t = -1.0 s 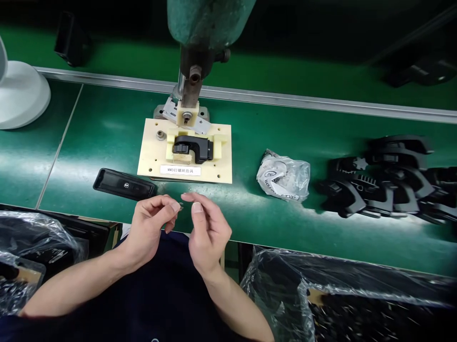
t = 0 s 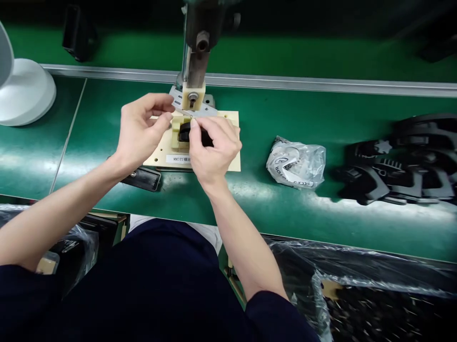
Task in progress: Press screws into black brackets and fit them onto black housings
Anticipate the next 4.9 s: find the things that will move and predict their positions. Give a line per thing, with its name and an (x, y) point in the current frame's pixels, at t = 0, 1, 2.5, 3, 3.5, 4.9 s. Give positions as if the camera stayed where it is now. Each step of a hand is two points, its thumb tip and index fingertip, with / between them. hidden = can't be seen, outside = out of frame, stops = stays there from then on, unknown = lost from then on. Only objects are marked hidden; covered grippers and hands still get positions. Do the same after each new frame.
black curved bracket with knob: (194, 134) (194, 134) (194, 134) (194, 134) (194, 134) (251, 176)
left hand: (177, 109)/(176, 103) (194, 106)/(185, 98) (181, 119)/(181, 107) (155, 136)/(158, 115) (120, 198)/(127, 191) unknown
right hand: (195, 117)/(186, 123) (198, 105)/(192, 114) unknown

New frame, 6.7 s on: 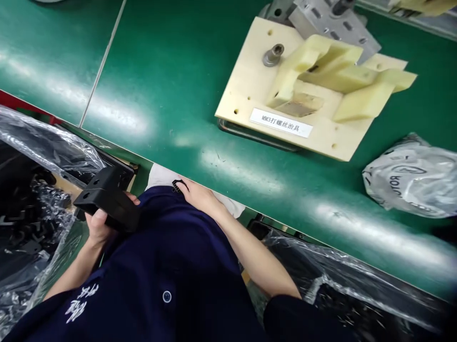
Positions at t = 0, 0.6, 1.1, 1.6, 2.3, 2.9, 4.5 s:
black curved bracket with knob: (179, 187) (220, 225) (235, 199) (216, 178) (228, 186) (225, 195) (409, 169)
black plastic housing: (109, 198) (185, 206) (233, 203) (222, 223) (245, 185) (263, 208) hidden
left hand: (107, 205)/(124, 192) (141, 181)/(183, 177) (214, 161)/(196, 175) (207, 163)/(190, 192) (215, 169)/(200, 176) (222, 168)/(201, 186) (205, 149)/(218, 123)
right hand: (178, 185)/(176, 178) (240, 254)/(219, 226) (238, 214)/(238, 209) (238, 186)/(240, 202) (241, 191)/(243, 203) (234, 206)/(238, 206) (307, 227)/(321, 173)

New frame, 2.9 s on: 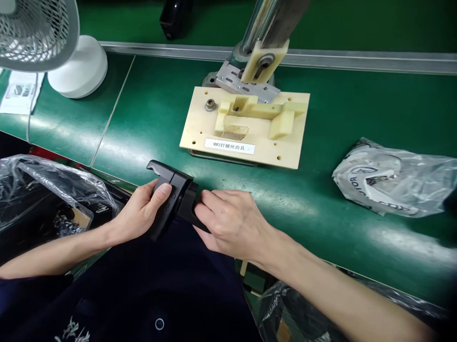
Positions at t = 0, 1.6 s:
black curved bracket with knob: (190, 206) (283, 167)
black plastic housing: (169, 196) (226, 191)
left hand: (172, 181)/(166, 198) (148, 168)/(152, 152)
right hand: (197, 214)/(202, 215) (228, 217)/(241, 178)

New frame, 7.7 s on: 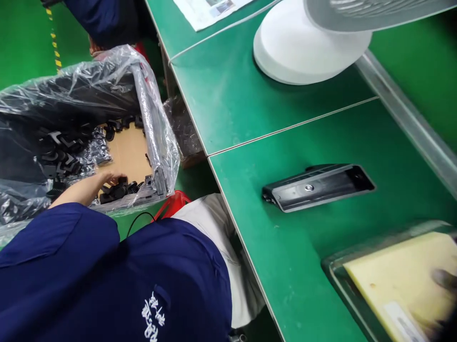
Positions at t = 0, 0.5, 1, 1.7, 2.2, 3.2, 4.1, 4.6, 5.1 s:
black curved bracket: hidden hidden (261, 282) outside outside outside stops

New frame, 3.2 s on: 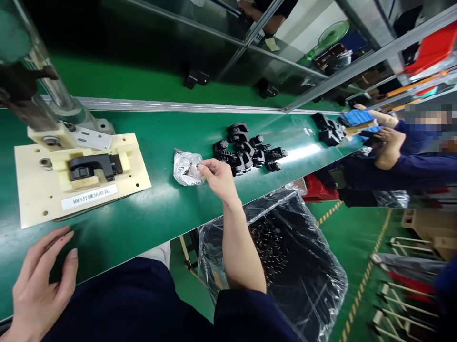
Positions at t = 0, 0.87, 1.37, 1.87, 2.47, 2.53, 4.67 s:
small metal screw: (198, 166) (156, 200) (116, 233) (98, 243) (63, 141) (64, 143) hidden
left hand: (77, 248)/(76, 227) (113, 244)/(117, 230) (112, 233)/(111, 244) (96, 238)/(93, 251) (54, 141)/(56, 122) (58, 141)/(59, 123) (59, 164)/(44, 135)
right hand: (199, 164)/(197, 167) (192, 184)/(188, 179) (117, 231)/(112, 230) (100, 237)/(102, 247) (67, 141)/(64, 144) (67, 141)/(65, 144) unknown

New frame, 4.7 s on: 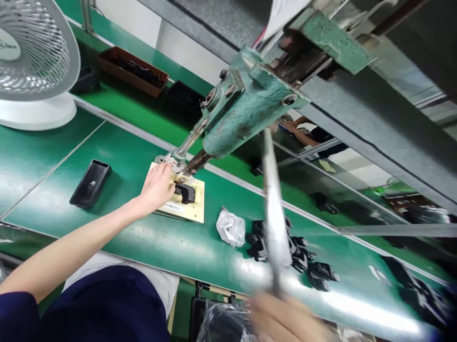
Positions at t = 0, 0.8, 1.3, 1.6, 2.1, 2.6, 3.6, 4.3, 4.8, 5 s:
black plastic housing: (91, 184) (94, 182) (78, 204) (97, 217) (110, 221) (114, 241) (105, 254) (123, 233) (119, 241) (131, 229)
black curved bracket: (185, 193) (182, 189) (209, 226) (207, 238) (216, 228) (173, 251) (129, 220) (143, 246) (128, 267) (141, 250)
black ribbed round knob: hidden (176, 188) (217, 225) (213, 239) hidden hidden hidden hidden hidden hidden
left hand: (171, 184)/(175, 168) (99, 177)/(98, 177) (84, 200)/(88, 194) (98, 210)/(104, 208) (100, 207)/(120, 215) (121, 226)/(116, 231) (121, 221)/(111, 246) (135, 250)/(115, 235) (136, 252)/(111, 256) (141, 246)/(121, 248)

